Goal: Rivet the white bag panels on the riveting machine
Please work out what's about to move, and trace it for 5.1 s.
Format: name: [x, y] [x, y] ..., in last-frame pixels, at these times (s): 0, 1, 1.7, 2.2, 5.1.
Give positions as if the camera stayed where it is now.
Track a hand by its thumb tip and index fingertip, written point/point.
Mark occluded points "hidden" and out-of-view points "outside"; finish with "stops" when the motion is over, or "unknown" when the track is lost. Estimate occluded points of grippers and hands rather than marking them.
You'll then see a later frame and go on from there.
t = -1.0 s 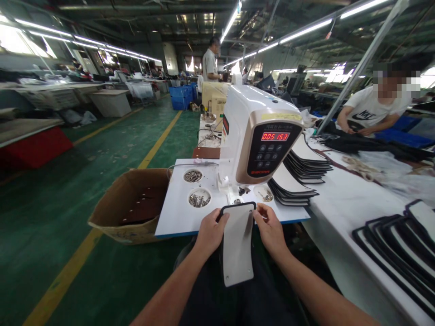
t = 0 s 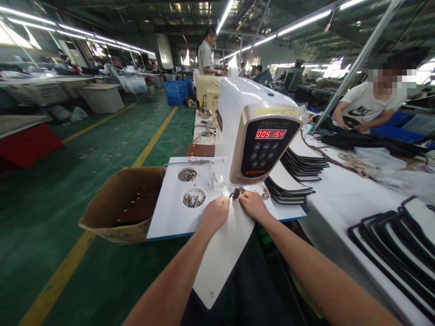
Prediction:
white bag panel with black trim: [224, 249] [253, 230] [253, 226] [238, 241] outside
white bag panel with black trim: [285, 179] [285, 179] [285, 179] [285, 179] [288, 163]
left hand: [228, 197]/[227, 207] [224, 221]/[220, 229] [228, 195]/[222, 206] [220, 211]/[219, 218] unknown
right hand: [239, 194]/[242, 203] [249, 219]/[247, 218] [239, 195]/[245, 205] [250, 206]/[247, 210] [286, 187]/[292, 182]

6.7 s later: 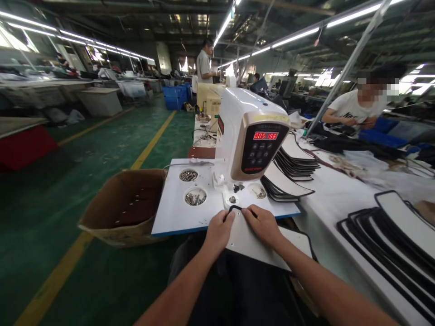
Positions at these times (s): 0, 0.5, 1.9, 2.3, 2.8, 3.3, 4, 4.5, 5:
white bag panel with black trim: [265, 243] [254, 216] [225, 238] [223, 244] [231, 234] [251, 227] [250, 222] [233, 228] [223, 253]
left hand: [233, 212]/[232, 223] [228, 194]/[223, 205] [229, 198]/[227, 208] [229, 196]/[227, 208] [227, 225]/[225, 227] [228, 212]/[224, 220] [227, 194]/[222, 204] [220, 203]/[218, 214] [232, 211]/[230, 222]
right hand: [245, 210]/[247, 218] [238, 192]/[243, 201] [240, 191]/[244, 202] [238, 192]/[243, 202] [247, 211]/[245, 200] [244, 212]/[242, 213] [239, 194]/[245, 204] [247, 200]/[245, 201] [241, 206]/[241, 213]

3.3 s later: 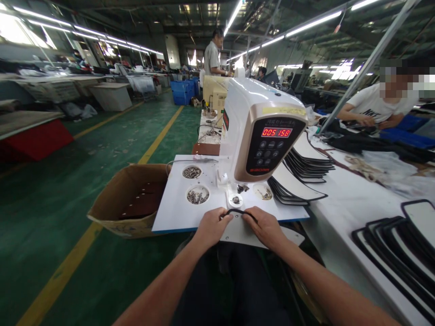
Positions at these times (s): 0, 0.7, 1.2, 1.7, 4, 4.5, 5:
white bag panel with black trim: [255, 232] [254, 230] [228, 232] [222, 254] [425, 225] stops
white bag panel with black trim: [296, 186] [296, 186] [296, 186] [296, 186] [288, 175] [346, 205] [275, 287]
left hand: [230, 213]/[226, 222] [231, 194]/[224, 204] [223, 203]/[220, 214] [235, 213]/[232, 223] unknown
right hand: [248, 214]/[246, 215] [243, 194]/[249, 205] [251, 201]/[249, 202] [245, 207]/[245, 215] [302, 197]/[306, 190] outside [255, 235]/[251, 227]

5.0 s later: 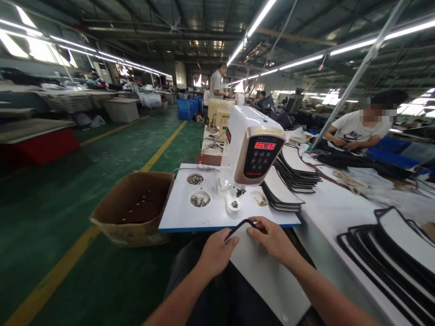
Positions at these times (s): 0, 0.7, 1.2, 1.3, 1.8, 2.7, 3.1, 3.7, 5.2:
white bag panel with black trim: [266, 272] [252, 218] [251, 222] [253, 231] [226, 241] [225, 238] [232, 226] [252, 221] [226, 237]
left hand: [238, 235]/[240, 239] [231, 199]/[227, 208] [229, 199]/[228, 209] [227, 202]/[227, 210] [238, 212]/[236, 218] [231, 199]/[226, 209] [223, 221]/[221, 224] [231, 211]/[230, 214] [236, 209]/[233, 217]
right hand: [251, 229]/[248, 224] [243, 198]/[246, 206] [243, 198]/[249, 209] [245, 200]/[249, 212] [245, 210]/[245, 214] [241, 196]/[246, 207] [256, 204]/[257, 200] [246, 214]/[245, 215] [243, 211]/[242, 212]

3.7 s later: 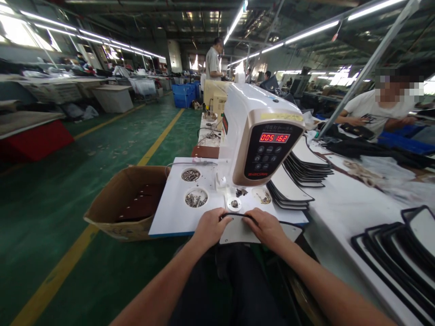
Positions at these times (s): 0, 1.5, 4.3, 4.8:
white bag panel with black trim: [255, 231] [223, 251] [420, 229] [420, 229]
white bag panel with black trim: [288, 187] [288, 187] [291, 178] [377, 274]
right hand: [248, 218]/[247, 218] [244, 216]/[243, 215] [301, 196]/[296, 194] [421, 202]/[400, 190]

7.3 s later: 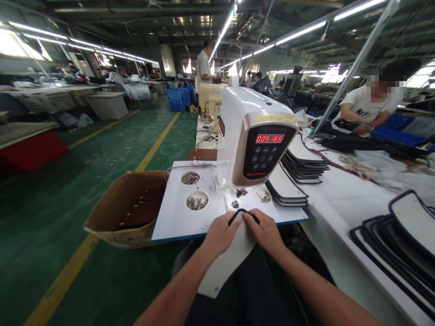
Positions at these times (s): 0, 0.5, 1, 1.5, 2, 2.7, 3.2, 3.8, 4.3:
white bag panel with black trim: [228, 255] [227, 245] [223, 244] [245, 237] [256, 236] [255, 228] [235, 252] [226, 253] [227, 256]
left hand: [240, 218]/[239, 226] [231, 201]/[228, 212] [228, 209]/[223, 220] [234, 229]/[232, 227] [238, 208]/[234, 217] [232, 197]/[229, 209] [231, 217]/[226, 226] [233, 204]/[228, 216] [233, 200]/[230, 211]
right hand: [247, 215]/[246, 219] [243, 196]/[245, 204] [248, 195]/[249, 207] [252, 225]/[249, 224] [246, 210]/[246, 214] [243, 197]/[249, 208] [253, 220]/[255, 207] [244, 199]/[245, 207] [243, 196]/[246, 205]

